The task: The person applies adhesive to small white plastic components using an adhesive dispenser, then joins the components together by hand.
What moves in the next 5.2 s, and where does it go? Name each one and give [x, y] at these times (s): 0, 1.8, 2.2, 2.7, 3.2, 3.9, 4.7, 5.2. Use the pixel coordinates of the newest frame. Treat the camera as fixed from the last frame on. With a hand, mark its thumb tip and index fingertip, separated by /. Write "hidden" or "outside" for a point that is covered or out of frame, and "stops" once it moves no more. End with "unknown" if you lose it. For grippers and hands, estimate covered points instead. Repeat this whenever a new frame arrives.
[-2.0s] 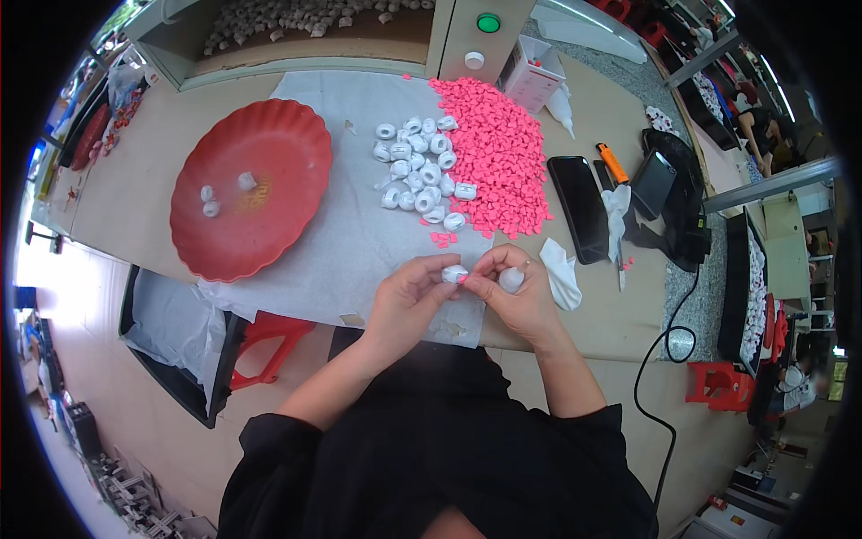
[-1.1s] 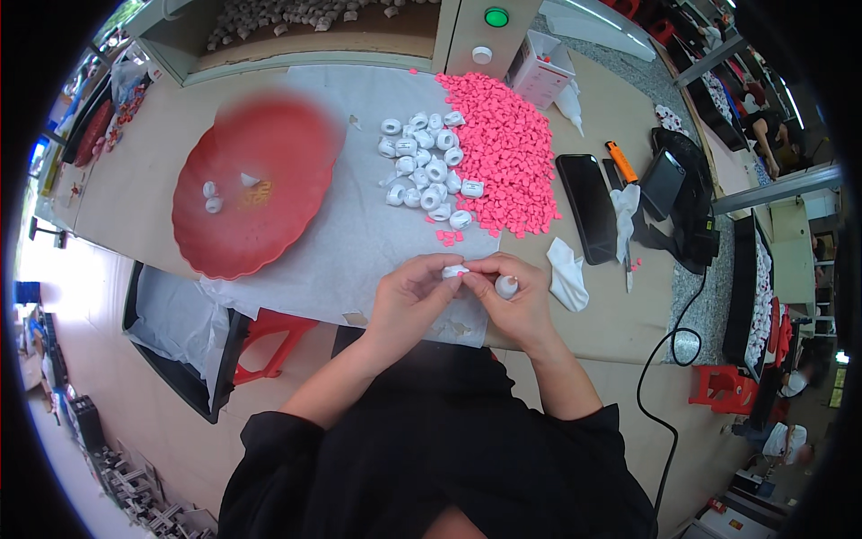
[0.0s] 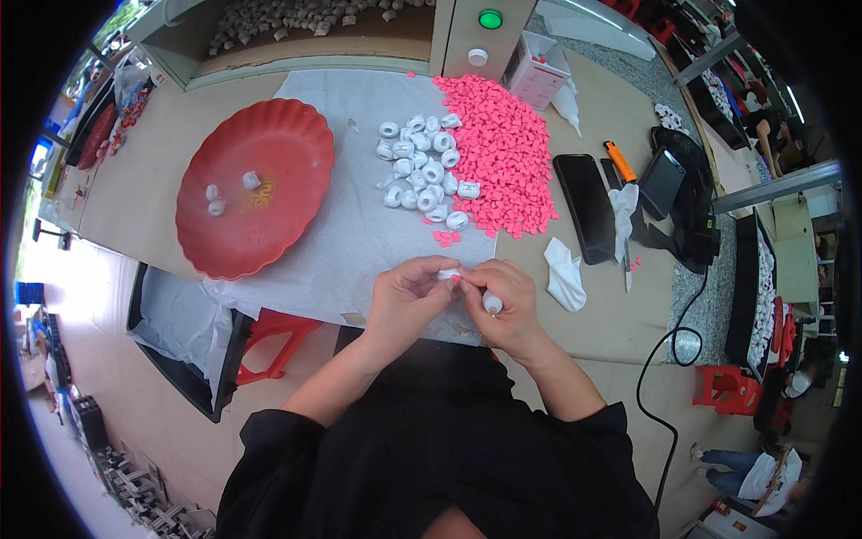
translucent adhesive squeeze bottle: [492, 302] [494, 291] [506, 252] [529, 253] [514, 273] [505, 280] stops
small white plastic component: [448, 274] [446, 265] [265, 185] stops
small white plastic component: [426, 199] [426, 199] [426, 199] [436, 240] [433, 254] stops
tiny pink plastic piece: [455, 279] [452, 267] [271, 199] hidden hidden hidden hidden hidden
left hand: [449, 286]/[459, 266] [448, 276]/[452, 251] [365, 209]/[353, 180] [435, 246]/[435, 221] [444, 271]/[438, 246] stops
right hand: [468, 291]/[467, 279] [467, 282]/[469, 269] [499, 260]/[508, 238] [517, 261]/[536, 232] [503, 281]/[522, 262] [489, 287]/[512, 268] [480, 287]/[507, 268] [478, 287]/[508, 270]

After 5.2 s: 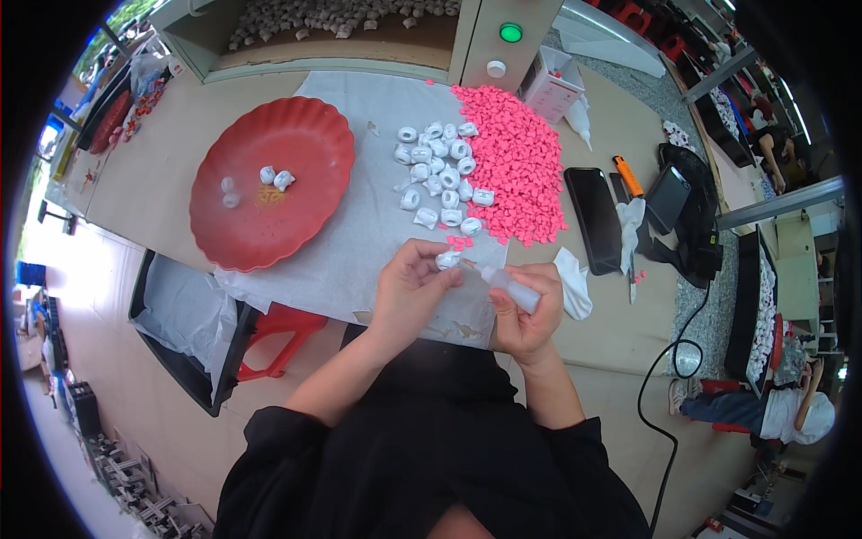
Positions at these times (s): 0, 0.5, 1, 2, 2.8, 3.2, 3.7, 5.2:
translucent adhesive squeeze bottle: [512, 288] [514, 287] [510, 290] [536, 247] [526, 258] [516, 281] [512, 279] [494, 299]
small white plastic component: [447, 259] [448, 257] [446, 259] [436, 260] [434, 257] [461, 268] [461, 276] [455, 268]
tiny pink plastic piece: hidden hidden hidden hidden [485, 250] [470, 276] [468, 280] [461, 272]
left hand: [458, 275]/[450, 251] [458, 273]/[450, 252] [457, 274]/[450, 252] [452, 283]/[447, 259] [443, 269]/[439, 246] [457, 279]/[467, 256] [453, 287]/[470, 266] [457, 277]/[467, 258]
right hand: [490, 292]/[520, 276] [492, 291]/[522, 274] [489, 293]/[519, 277] [525, 259]/[531, 236] [493, 257]/[492, 250] [482, 281]/[482, 270] [474, 282]/[477, 271] [471, 286]/[473, 273]

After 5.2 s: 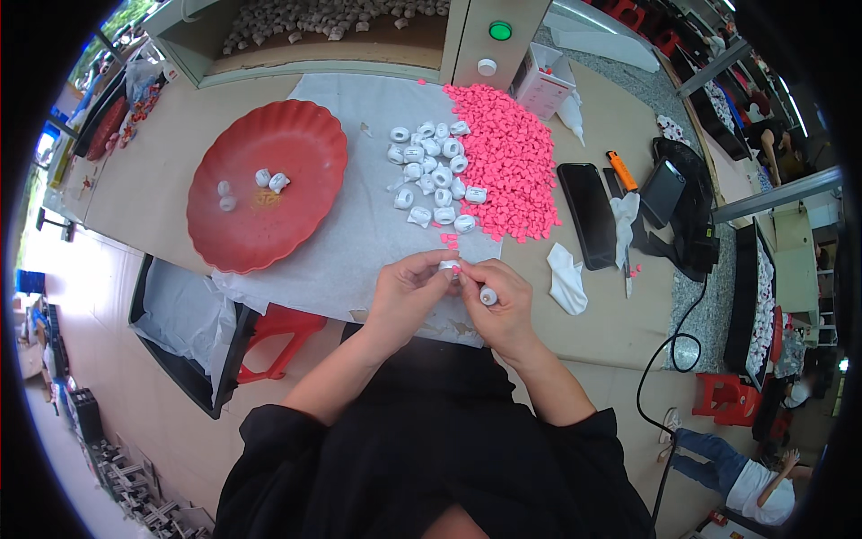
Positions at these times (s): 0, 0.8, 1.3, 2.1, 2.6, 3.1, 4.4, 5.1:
translucent adhesive squeeze bottle: [488, 295] [513, 255] [542, 251] [518, 277] [516, 278] [513, 280] [516, 279] [565, 249]
small white plastic component: [448, 265] [281, 198] stops
small white plastic component: [419, 216] [422, 233] [446, 252] [449, 258] stops
left hand: [451, 274]/[461, 256] [420, 250]/[428, 219] [456, 266]/[454, 240] [458, 273]/[454, 248] [458, 273]/[453, 248] [459, 274]/[453, 251] stops
right hand: [465, 283]/[467, 270] [521, 257]/[518, 236] [542, 258]/[553, 239] [507, 282]/[525, 265] [503, 284]/[523, 265] [496, 284]/[519, 266] [501, 283]/[523, 266] [564, 257]/[577, 240]

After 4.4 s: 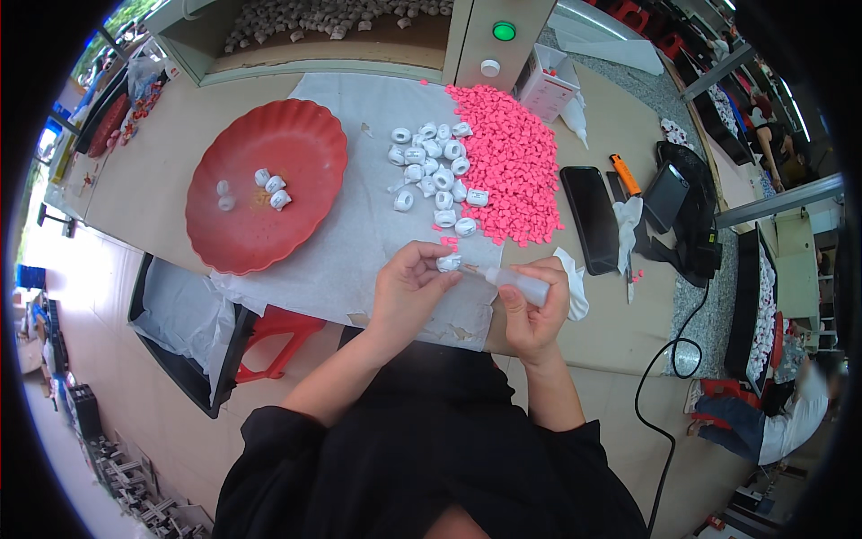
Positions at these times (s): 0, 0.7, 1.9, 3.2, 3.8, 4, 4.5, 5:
translucent adhesive squeeze bottle: [517, 284] [568, 254] [459, 252] [504, 277] [494, 292] [491, 297] [489, 297] [506, 282]
small white plastic component: [448, 261] [452, 266] [396, 257] [455, 280] [447, 273] [448, 274] [448, 272] [455, 273]
tiny pink plastic piece: hidden hidden hidden [460, 283] [456, 276] [455, 276] [456, 276] [463, 264]
left hand: [457, 278]/[453, 256] [457, 279]/[453, 258] [402, 270]/[393, 248] [448, 290]/[462, 272] [451, 281]/[459, 264] [450, 282]/[459, 266] [451, 281]/[460, 265] [449, 263]/[460, 259]
right hand: [502, 288]/[524, 270] [567, 262]/[579, 244] [456, 257]/[453, 242] [467, 287]/[470, 273] [466, 286]/[464, 272] [466, 287]/[466, 276] [465, 290]/[466, 275] [475, 274]/[470, 269]

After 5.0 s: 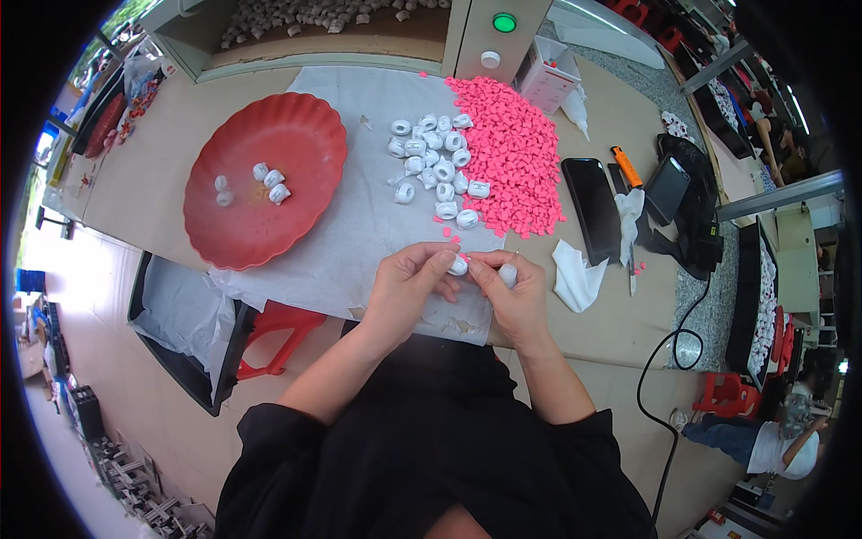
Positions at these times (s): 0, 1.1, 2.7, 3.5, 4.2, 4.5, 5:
small white plastic component: [457, 265] [309, 202] [312, 151] stops
small white plastic component: [446, 209] [446, 209] [445, 253] stops
left hand: [450, 255]/[462, 251] [336, 219]/[328, 197] [451, 269]/[446, 243] stops
right hand: [476, 267]/[471, 261] [486, 271]/[495, 248] [507, 285]/[525, 266] [499, 284]/[518, 264] [493, 286]/[516, 267] [493, 285]/[519, 268] [499, 281]/[518, 266]

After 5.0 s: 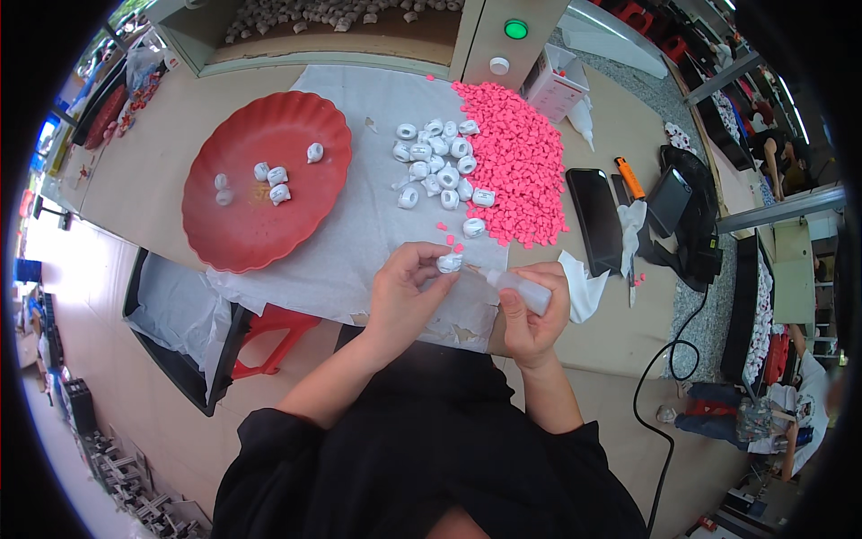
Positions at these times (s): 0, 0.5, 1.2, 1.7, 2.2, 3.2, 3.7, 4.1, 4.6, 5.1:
translucent adhesive squeeze bottle: [520, 290] [519, 289] [522, 257] [522, 259] [439, 236] [540, 285] [522, 291] [521, 291] [518, 296] [515, 302]
small white plastic component: [448, 263] [451, 262] [419, 268] [415, 252] [391, 251] [473, 267] [477, 283] [475, 286] [472, 275] [470, 281]
tiny pink plastic piece: hidden hidden hidden hidden hidden [501, 278] [481, 290] [480, 286] [479, 280] [476, 287]
left hand: [455, 280]/[449, 254] [453, 278]/[449, 253] [417, 283]/[413, 257] [423, 268]/[413, 243] [399, 267]/[390, 243] [465, 281]/[471, 255] [470, 297]/[481, 275] [470, 299]/[482, 279] [471, 289]/[479, 268] [470, 294]/[480, 276]
right hand: [503, 290]/[523, 276] [503, 292]/[523, 278] [509, 271]/[521, 239] [499, 251]/[503, 243] [444, 252]/[454, 243] [501, 285]/[510, 276] [486, 296]/[501, 288] [484, 295]/[491, 281] [488, 289]/[486, 279] [485, 296]/[486, 287]

